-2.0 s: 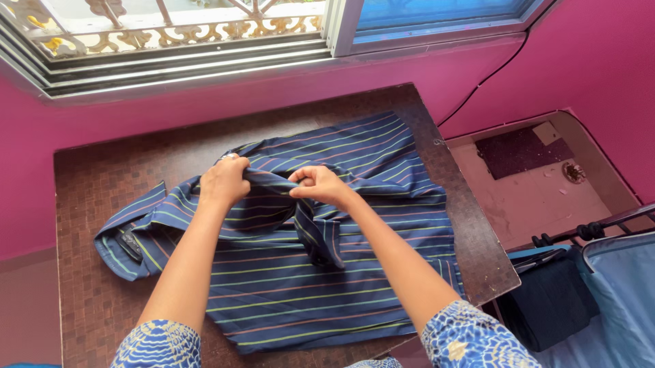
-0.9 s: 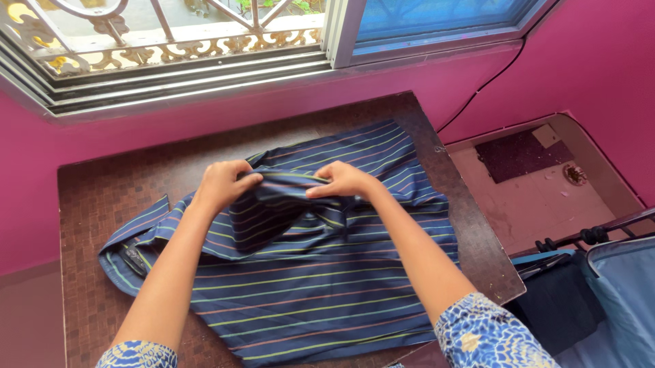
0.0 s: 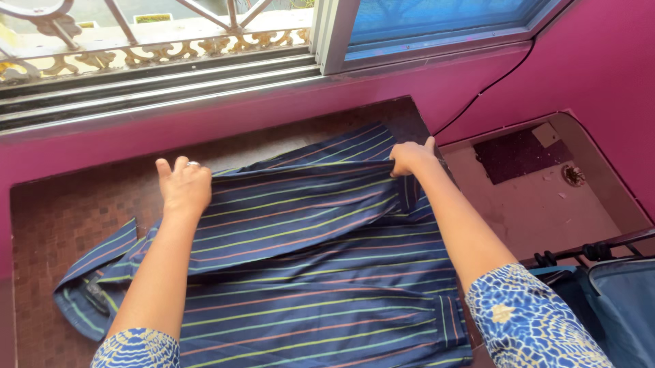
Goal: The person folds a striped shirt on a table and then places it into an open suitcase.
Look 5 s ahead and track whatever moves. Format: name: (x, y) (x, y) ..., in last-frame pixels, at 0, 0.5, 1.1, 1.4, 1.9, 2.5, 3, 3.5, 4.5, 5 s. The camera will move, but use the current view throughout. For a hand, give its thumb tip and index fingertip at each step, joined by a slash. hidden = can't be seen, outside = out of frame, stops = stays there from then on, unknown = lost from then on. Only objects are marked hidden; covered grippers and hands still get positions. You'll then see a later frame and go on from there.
navy striped shirt: (287, 268) (283, 262) (281, 248) (283, 252) (287, 243) (278, 238) (267, 236) (261, 241) (245, 264) (245, 282)
left hand: (198, 179)/(202, 180) (212, 186)/(195, 173) (224, 181)/(209, 161) (181, 199)/(183, 192) (96, 249)/(104, 229) (111, 262)/(111, 260) (142, 280)/(114, 221) (130, 260)/(130, 236) (133, 296)/(113, 274) (132, 306)/(108, 288)
right hand: (394, 177)/(395, 166) (357, 178)/(377, 157) (365, 162)/(382, 144) (366, 162)/(379, 143) (213, 190)/(196, 175) (192, 162)/(183, 155) (159, 154)/(164, 136) (225, 185)/(234, 158) (267, 246)/(273, 220) (272, 269)/(281, 242)

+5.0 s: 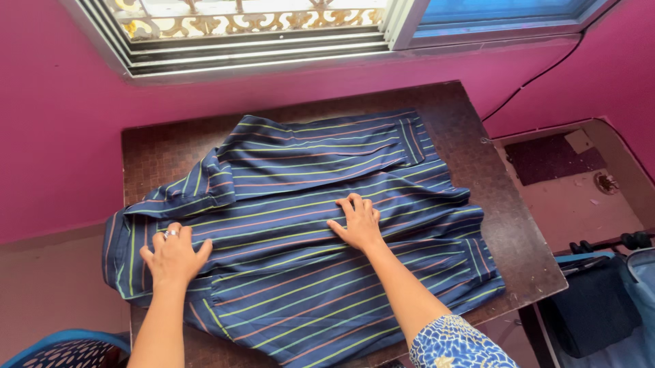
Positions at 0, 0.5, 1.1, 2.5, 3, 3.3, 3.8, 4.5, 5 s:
navy striped shirt: (305, 235) (299, 234) (287, 228) (285, 227) (289, 223) (293, 228) (286, 217) (282, 223) (282, 225)
left hand: (208, 245)/(188, 228) (188, 203)/(193, 211) (171, 198)/(174, 184) (214, 153)/(208, 143) (201, 175)/(195, 179) (192, 175)/(193, 177) (193, 176)/(197, 173) (202, 171)/(194, 166) (262, 185)/(244, 161)
right hand: (330, 226)/(339, 202) (392, 169)/(390, 174) (383, 150)/(410, 161) (404, 138)/(399, 138) (412, 140)/(433, 141) (300, 137)/(301, 119) (243, 119)/(244, 121) (405, 139)/(411, 138) (402, 141)/(395, 140)

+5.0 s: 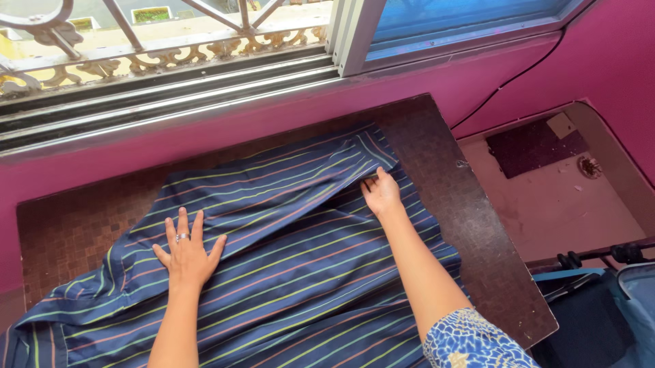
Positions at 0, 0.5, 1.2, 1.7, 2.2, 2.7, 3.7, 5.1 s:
navy striped shirt: (251, 281) (253, 280) (253, 282) (253, 278) (253, 278) (255, 274) (252, 254) (252, 260)
left hand: (223, 239)/(199, 213) (227, 240)/(201, 212) (228, 242)/(201, 214) (227, 242)/(201, 214) (226, 242)/(200, 214) (224, 240)/(198, 211) (203, 203)/(180, 186) (207, 245)/(183, 219)
right hand: (380, 166)/(372, 165) (383, 169)/(383, 182) (382, 172)/(370, 170) (376, 171)/(393, 168) (372, 169)/(400, 152) (370, 164)/(363, 134) (338, 162)/(345, 138) (346, 183)/(354, 164)

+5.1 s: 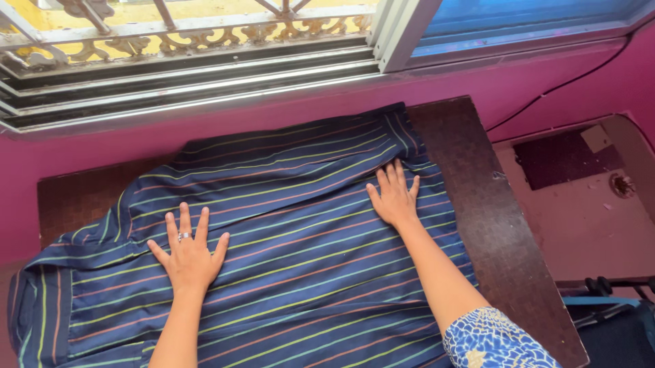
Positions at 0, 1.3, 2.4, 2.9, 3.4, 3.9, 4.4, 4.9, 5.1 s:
navy striped shirt: (268, 256) (256, 247) (258, 234) (268, 232) (266, 252) (266, 245) (274, 249) (271, 253) (266, 252)
left hand: (225, 236)/(204, 208) (226, 278)/(200, 243) (253, 344)/(234, 319) (247, 349)/(243, 326) (225, 365)/(236, 340) (229, 362)/(231, 352) (227, 350)/(220, 346) (217, 291)/(211, 297) (217, 280)/(213, 279)
right hand: (370, 186)/(379, 167) (351, 225)/(368, 192) (421, 253)/(444, 250) (449, 251)/(451, 254) (422, 313)/(430, 278) (439, 296)/(434, 288) (455, 302)/(451, 298) (447, 255)/(443, 247) (438, 248)/(435, 238)

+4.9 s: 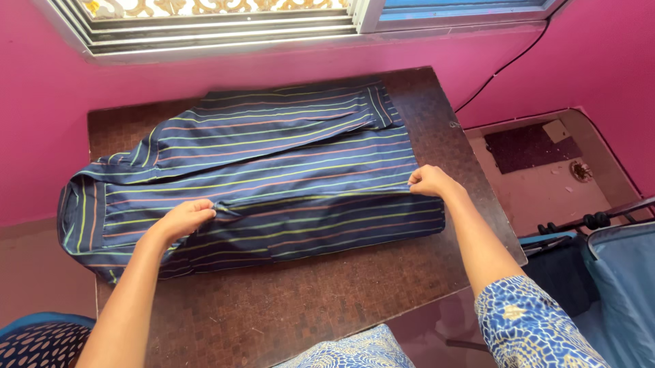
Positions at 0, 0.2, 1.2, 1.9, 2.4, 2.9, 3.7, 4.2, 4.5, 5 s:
navy striped shirt: (261, 186) (257, 186) (253, 188) (251, 203) (242, 196) (242, 206) (252, 213) (249, 221) (244, 223) (252, 218)
left hand: (214, 216)/(209, 222) (215, 209)/(211, 211) (255, 249)/(240, 213) (240, 191)/(230, 192) (207, 128)/(208, 119) (204, 133)/(206, 125) (203, 166)/(206, 163) (221, 210)/(224, 206) (232, 200)/(224, 202) (249, 190)/(231, 166)
right hand: (414, 192)/(411, 187) (406, 186)/(404, 180) (368, 215)/(376, 190) (386, 153)/(382, 158) (359, 127)/(362, 105) (362, 122)/(364, 110) (396, 136)/(387, 131) (399, 170)/(392, 168) (388, 183)/(381, 176) (336, 174)/(341, 150)

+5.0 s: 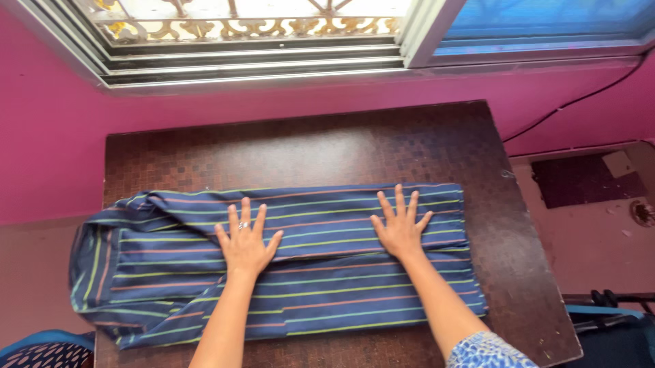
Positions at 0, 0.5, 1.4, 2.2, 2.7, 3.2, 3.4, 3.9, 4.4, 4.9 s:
navy striped shirt: (278, 264) (302, 244) (290, 246) (285, 245) (287, 239) stops
left hand: (278, 232)/(261, 204) (191, 194)/(193, 196) (201, 199)/(187, 178) (201, 213)/(182, 190) (206, 209)/(182, 187) (286, 220)/(268, 193) (286, 222)/(268, 193) (284, 223)/(267, 194) (282, 222)/(266, 194) (279, 219)/(264, 197)
right hand: (373, 219)/(380, 192) (316, 196)/(323, 172) (304, 204)/(308, 179) (303, 202)/(308, 177) (304, 201)/(309, 174) (305, 202)/(311, 174) (308, 206)/(311, 177) (403, 192)/(414, 163) (417, 195)/(437, 172) (394, 216)/(408, 187)

